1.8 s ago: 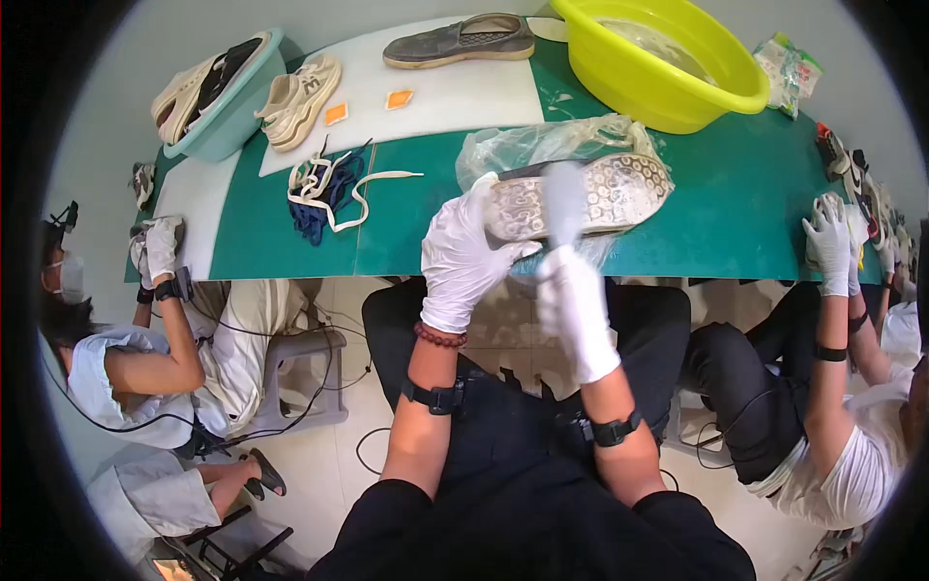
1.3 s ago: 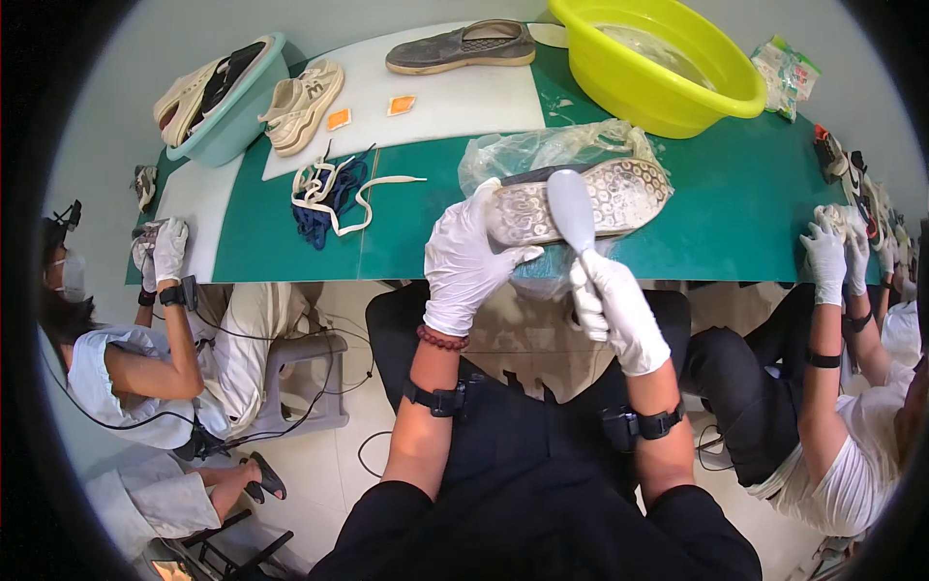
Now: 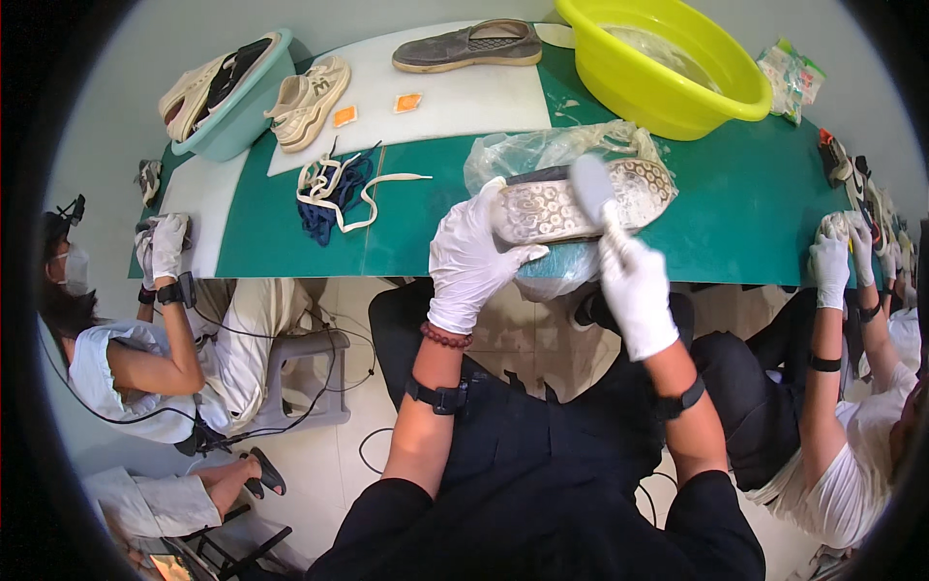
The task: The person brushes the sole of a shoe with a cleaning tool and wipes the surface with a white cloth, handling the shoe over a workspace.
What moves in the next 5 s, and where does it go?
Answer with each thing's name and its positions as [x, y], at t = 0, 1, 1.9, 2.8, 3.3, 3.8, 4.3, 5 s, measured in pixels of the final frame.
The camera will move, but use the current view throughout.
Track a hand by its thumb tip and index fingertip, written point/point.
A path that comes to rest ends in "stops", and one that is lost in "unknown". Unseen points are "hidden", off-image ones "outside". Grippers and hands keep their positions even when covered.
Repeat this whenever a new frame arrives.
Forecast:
gray-blue shoe brush: [599, 205] [594, 217] [577, 219] [559, 221] [561, 220] [537, 225] [552, 220] [590, 210]
right hand: [604, 243]/[605, 206] [602, 254]/[609, 221] [577, 258]/[592, 226] [542, 262]/[535, 234] [560, 258]/[536, 254] [541, 258]/[518, 264] [554, 252]/[533, 260] [576, 240]/[557, 241]

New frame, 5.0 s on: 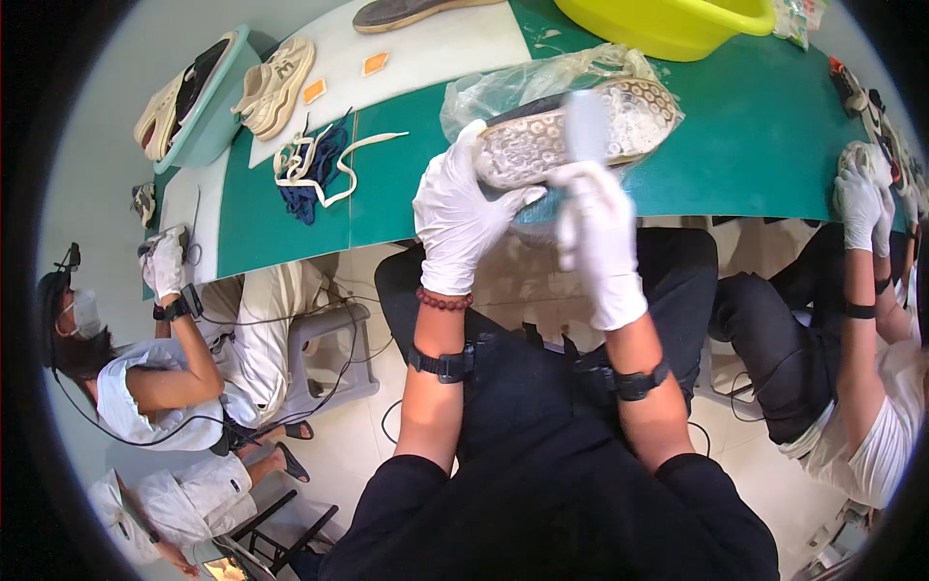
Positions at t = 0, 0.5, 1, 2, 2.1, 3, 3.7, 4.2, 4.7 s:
gray-blue shoe brush: [585, 142] [523, 158] [498, 174] [607, 135] [578, 142] [584, 146] [573, 149] [620, 128] [630, 118]
right hand: [573, 178]/[552, 181] [524, 194]/[506, 204] [517, 205]/[496, 212] [571, 175]/[551, 174] [556, 180]/[538, 180] [565, 186]/[545, 184] [564, 190]/[540, 192] [608, 157]/[584, 158] [618, 147]/[596, 146]

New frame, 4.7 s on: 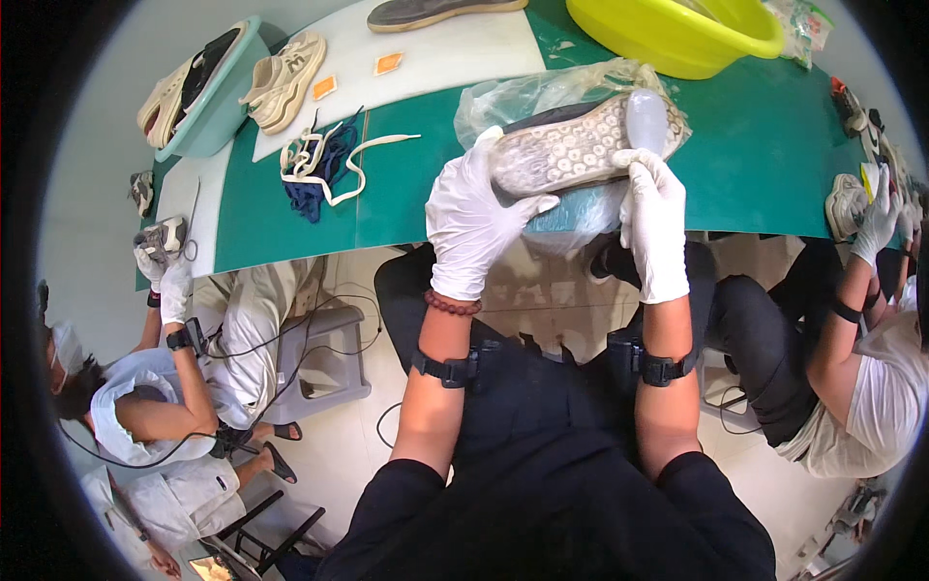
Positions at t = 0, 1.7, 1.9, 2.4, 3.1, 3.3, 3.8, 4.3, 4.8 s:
gray-blue shoe brush: [646, 135] [677, 114] [636, 127] [691, 106] [689, 100] [656, 128] [672, 89] [644, 106] [634, 96]
right hand: [632, 163]/[611, 161] [657, 134]/[641, 136] [640, 148]/[625, 156] [684, 119]/[671, 117] [682, 112]/[673, 114] [648, 148]/[634, 148] [654, 98]/[648, 98] [613, 114]/[616, 127] [620, 108]/[613, 111]

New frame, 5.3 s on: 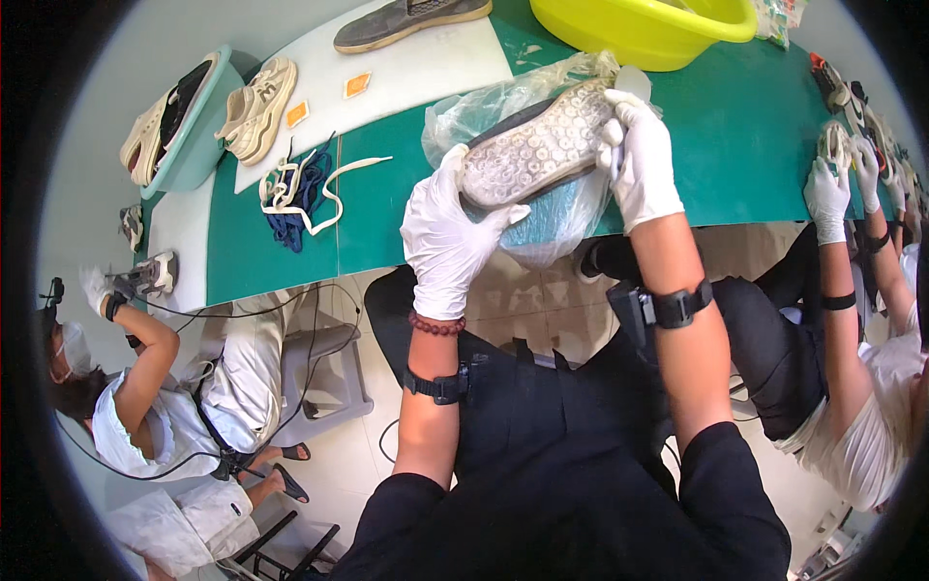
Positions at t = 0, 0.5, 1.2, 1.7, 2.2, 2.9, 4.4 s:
gray-blue shoe brush: [633, 87] [621, 113] [606, 71] [588, 111] [608, 76] [541, 150] [511, 150]
left hand: [523, 214]/[462, 151] [523, 210]/[461, 150] [521, 207]/[458, 149] [519, 209]/[456, 153] [542, 198]/[474, 144] [531, 196]/[469, 141] [513, 194]/[459, 133]
right hand: [618, 101]/[608, 98] [604, 127]/[595, 130] [577, 74]/[582, 88] [569, 127]/[561, 133] [592, 87]/[581, 81] [561, 187]/[551, 148] [507, 171]/[509, 120]

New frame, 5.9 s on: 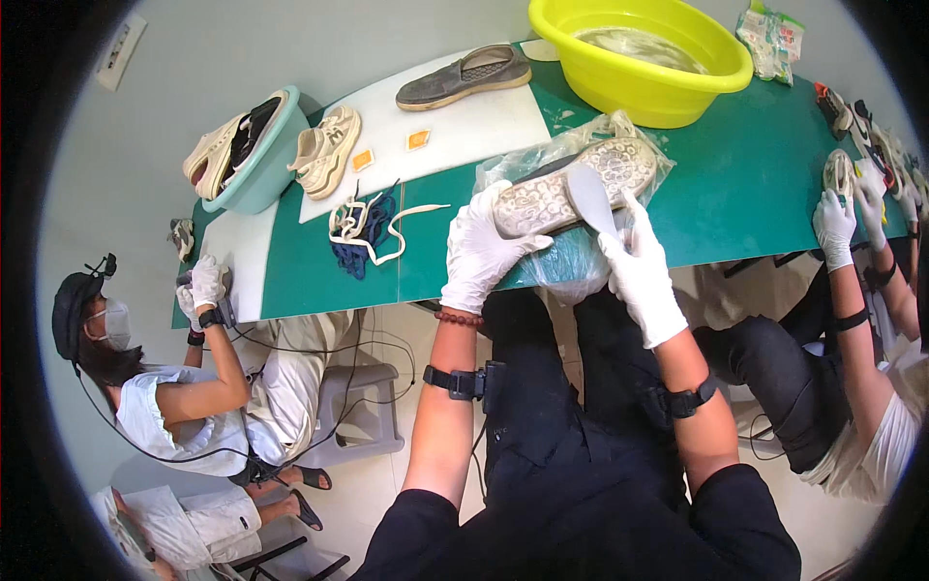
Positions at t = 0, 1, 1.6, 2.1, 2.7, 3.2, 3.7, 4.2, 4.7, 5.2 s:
gray-blue shoe brush: [595, 208] [629, 164] [634, 167] [570, 198] [571, 198] [530, 215] [533, 216] [579, 184] [646, 167] [644, 171]
right hand: [601, 237]/[608, 212] [655, 186]/[656, 188] [664, 190]/[663, 194] [606, 221]/[606, 218] [608, 222]/[609, 222] [561, 237]/[563, 237] [577, 230]/[578, 234] [607, 212]/[606, 211] [681, 195]/[676, 193] [676, 197]/[676, 191]

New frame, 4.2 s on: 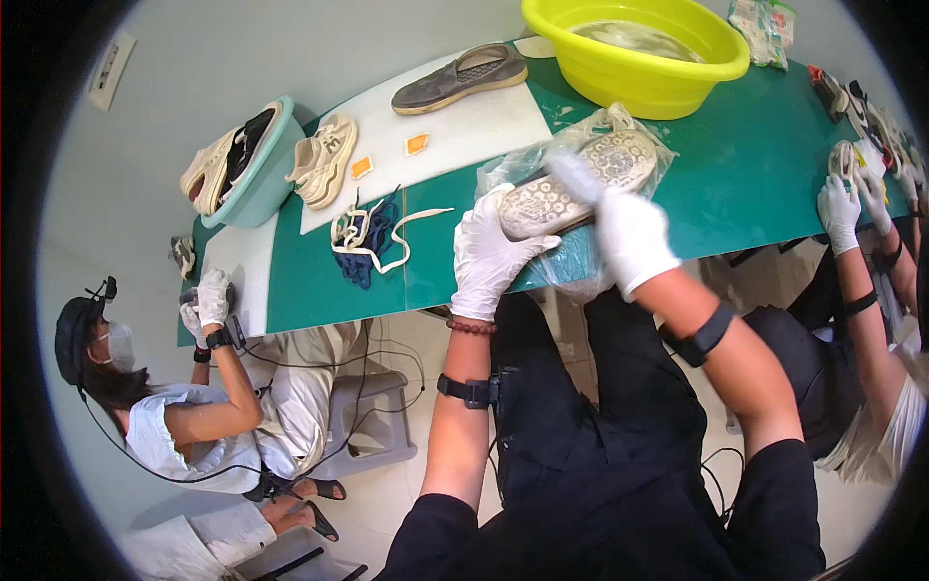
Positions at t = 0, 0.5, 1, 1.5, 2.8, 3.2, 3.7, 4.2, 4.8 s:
gray-blue shoe brush: [581, 182] [646, 160] [645, 164] [643, 170] [623, 164] [589, 190] [607, 170] [586, 206] [567, 211]
left hand: [561, 243]/[515, 193] [557, 245]/[507, 191] [549, 246]/[499, 193] [554, 246]/[503, 191] [557, 239]/[505, 188] [549, 232]/[506, 190] [553, 238]/[507, 192] [548, 236]/[503, 193] [543, 232]/[505, 194]
right hand: [610, 208]/[608, 207] [682, 186]/[678, 185] [678, 189]/[677, 183] [679, 215]/[674, 195] [585, 223]/[581, 218] [548, 252]/[544, 237] [579, 228]/[577, 215] [557, 280]/[558, 268] [527, 263]/[539, 254]

